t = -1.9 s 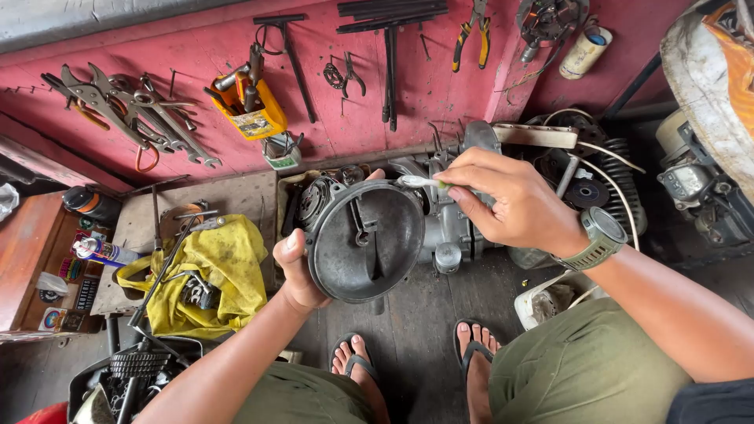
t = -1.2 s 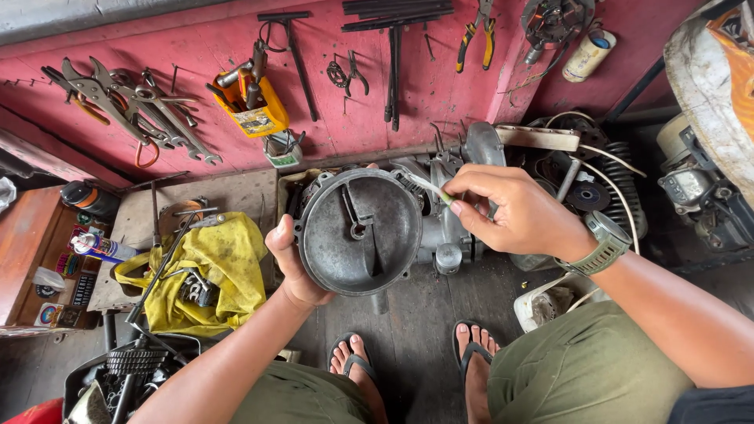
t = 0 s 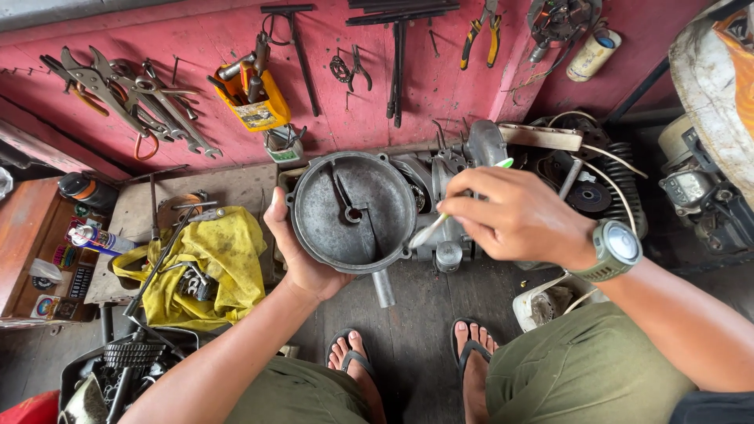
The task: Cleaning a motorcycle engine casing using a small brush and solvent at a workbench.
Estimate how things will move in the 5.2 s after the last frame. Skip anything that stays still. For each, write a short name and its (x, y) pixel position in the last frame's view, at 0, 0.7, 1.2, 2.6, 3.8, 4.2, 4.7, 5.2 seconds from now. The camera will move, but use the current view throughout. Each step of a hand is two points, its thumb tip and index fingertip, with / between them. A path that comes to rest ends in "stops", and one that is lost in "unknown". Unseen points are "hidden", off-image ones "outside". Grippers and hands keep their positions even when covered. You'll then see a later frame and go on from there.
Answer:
round grey metal engine cover: (353, 213) (356, 214) (361, 222) (425, 195) (394, 216) (381, 220) (383, 221) (388, 224)
green and white toothbrush: (457, 205) (458, 204) (466, 186) (496, 177) (478, 171) (457, 175) (437, 225) (450, 187)
left hand: (272, 195)/(356, 173) (276, 182)/(363, 175) (281, 182)/(370, 178) (365, 203)/(357, 174) (338, 180)/(406, 186) (320, 181)/(407, 183) (321, 186)/(404, 183) (331, 181)/(414, 189)
right hand: (459, 211)/(443, 214) (462, 211)/(442, 212) (468, 195)/(450, 195) (475, 178)/(465, 188) (473, 178)/(446, 133) (451, 182)/(449, 174) (431, 231)/(433, 234) (451, 191)/(451, 194)

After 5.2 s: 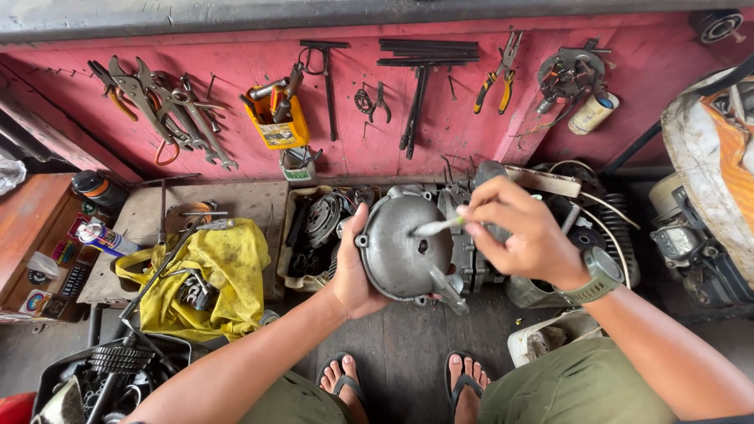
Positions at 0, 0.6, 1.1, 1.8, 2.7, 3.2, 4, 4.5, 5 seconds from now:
round grey metal engine cover: (408, 246) (406, 241) (409, 239) (412, 244) (417, 246) stops
green and white toothbrush: (468, 218) (466, 226) (466, 250) (477, 228) (472, 239) (486, 222) (479, 229) (507, 197) (490, 211)
left hand: (361, 202)/(433, 216) (362, 198)/(426, 214) (386, 200)/(438, 229) (403, 206)/(398, 205) (410, 238)/(409, 198) (417, 257)/(419, 190) (417, 272)/(414, 189) (414, 261)/(408, 191) (416, 261)/(410, 197)
right hand: (469, 221)/(468, 224) (461, 232)/(460, 237) (456, 256)/(455, 262) (467, 230)/(465, 236) (467, 244)/(460, 248) (475, 225)/(468, 220) (473, 231)/(466, 237) (507, 199)/(502, 191) (493, 208)/(484, 207)

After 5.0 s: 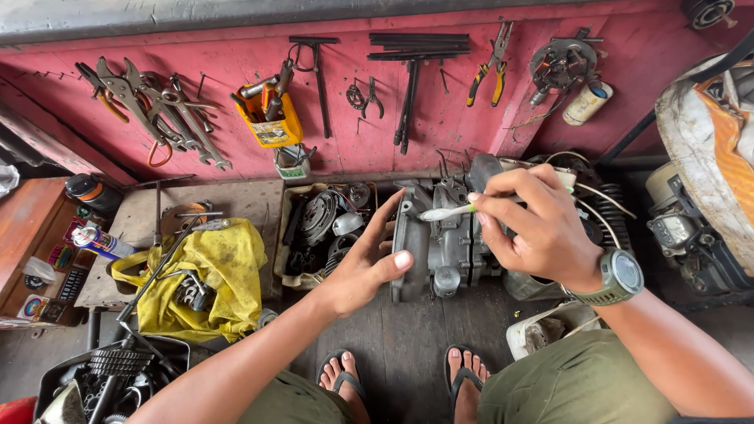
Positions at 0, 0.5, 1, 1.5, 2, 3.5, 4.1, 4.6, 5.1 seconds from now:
round grey metal engine cover: (411, 245) (410, 250) (405, 249) (403, 247) (399, 250) (395, 247) stops
green and white toothbrush: (481, 206) (470, 220) (464, 222) (451, 242) (466, 215) (470, 207) (475, 206) (458, 233) (472, 207)
left hand: (407, 258)/(402, 193) (401, 264)/(409, 189) (384, 245)/(411, 216) (370, 227)/(423, 234) (357, 223)/(409, 226) (341, 212)/(400, 212) (339, 217)/(395, 214) (335, 222)/(388, 216) (337, 215)/(394, 215)
right hand: (483, 203)/(474, 203) (466, 222)/(455, 219) (461, 226)/(458, 230) (446, 242)/(447, 249) (458, 221)/(461, 219) (464, 209)/(463, 212) (473, 205)/(473, 212) (458, 229)/(454, 236) (470, 205)/(469, 211)

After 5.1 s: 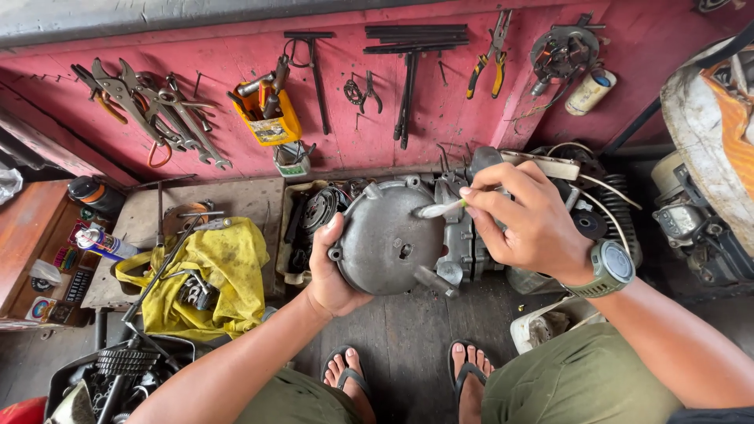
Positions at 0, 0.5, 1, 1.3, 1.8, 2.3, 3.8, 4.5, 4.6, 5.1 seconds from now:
round grey metal engine cover: (392, 239) (395, 242) (395, 240) (396, 243) (394, 245) (397, 254) (397, 252) (409, 250) stops
green and white toothbrush: (472, 201) (461, 224) (474, 199) (478, 198) (468, 215) (472, 203) (472, 215) (487, 183) (482, 185) (477, 198)
left hand: (335, 212)/(393, 211) (339, 227)/(387, 219) (343, 234)/(389, 223) (342, 238)/(389, 227) (338, 229)/(388, 219) (344, 210)/(433, 214) (347, 245)/(398, 240) (443, 318)/(412, 203) (441, 313)/(404, 199) (421, 311)/(394, 189)
right hand: (470, 200)/(469, 206) (457, 224)/(456, 229) (469, 201)/(470, 204) (474, 199)/(472, 201) (467, 212)/(462, 217) (476, 206)/(466, 197) (470, 214)/(462, 213) (485, 193)/(478, 190) (483, 195)/(474, 191) (479, 204)/(467, 201)

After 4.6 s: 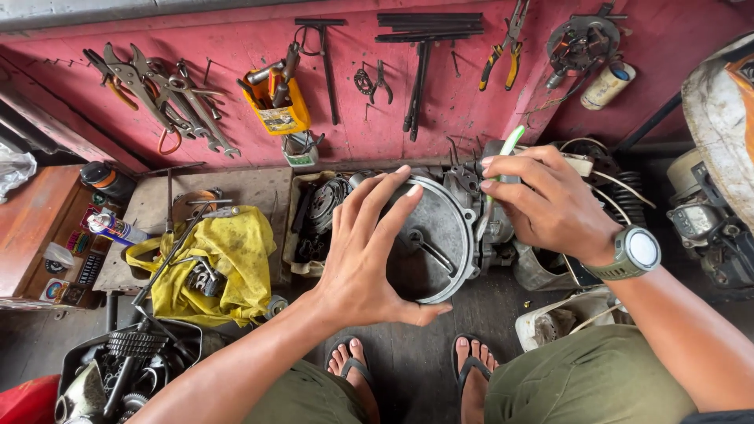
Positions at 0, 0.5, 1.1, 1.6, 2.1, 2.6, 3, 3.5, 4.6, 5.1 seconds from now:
round grey metal engine cover: (417, 240) (417, 244) (426, 243) (426, 249) (417, 241) (413, 242) (415, 243) (414, 244) (405, 252) (404, 251)
green and white toothbrush: (497, 180) (492, 193) (488, 195) (491, 196) (488, 198) (490, 195) (490, 192) (489, 193) (477, 198) (484, 195)
left hand: (451, 310)/(417, 193) (430, 308)/(406, 182) (424, 305)/(418, 187) (421, 309)/(421, 190) (438, 311)/(411, 180) (441, 314)/(410, 183) (447, 314)/(413, 185) (445, 318)/(415, 189) (356, 219)/(410, 213) (356, 214)/(414, 209)
right hand: (498, 190)/(488, 187) (493, 200)/(481, 196) (493, 204)/(477, 196) (487, 204)/(477, 190) (490, 207)/(476, 200) (491, 205)/(480, 196) (490, 202)/(480, 193) (491, 203)/(481, 193) (484, 199)/(470, 192) (487, 196)/(472, 190)

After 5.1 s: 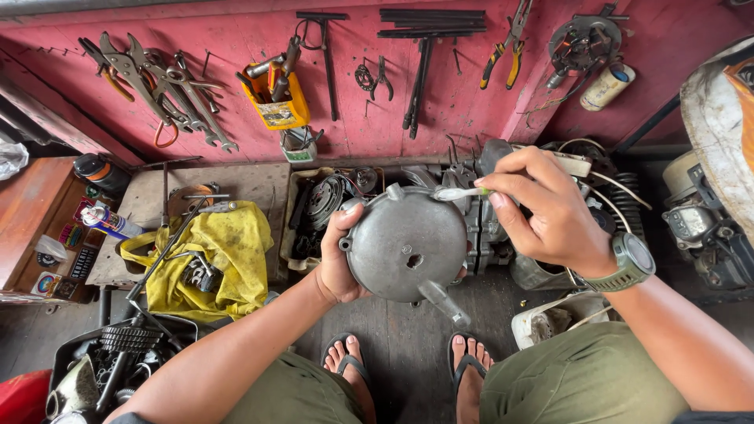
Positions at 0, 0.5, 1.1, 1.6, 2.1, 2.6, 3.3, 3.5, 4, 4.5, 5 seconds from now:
round grey metal engine cover: (408, 246) (394, 238) (386, 222) (391, 224) (390, 222) (393, 222) (393, 217) (393, 216) (394, 217) (394, 217) (400, 218)
green and white toothbrush: (490, 191) (491, 192) (486, 213) (483, 208) (488, 195) (473, 210) (472, 204) (468, 211) (476, 195) (469, 207) (474, 197)
left hand: (361, 209)/(417, 205) (343, 202)/(405, 198) (328, 191)/(389, 187) (338, 193)/(393, 195) (334, 192)/(390, 191) (336, 191)/(392, 191) (334, 184)/(396, 188) (331, 179)/(401, 185) (333, 182)/(401, 186) (332, 177)/(409, 184) (341, 184)/(411, 185)
right hand: (493, 191)/(478, 185) (494, 190)/(478, 188) (483, 213)/(470, 220) (480, 213)/(464, 218) (490, 198)/(475, 199) (476, 216)/(459, 219) (473, 210)/(459, 205) (472, 220)/(454, 219) (477, 202)/(461, 198) (470, 216)/(453, 214) (475, 204)/(463, 206)

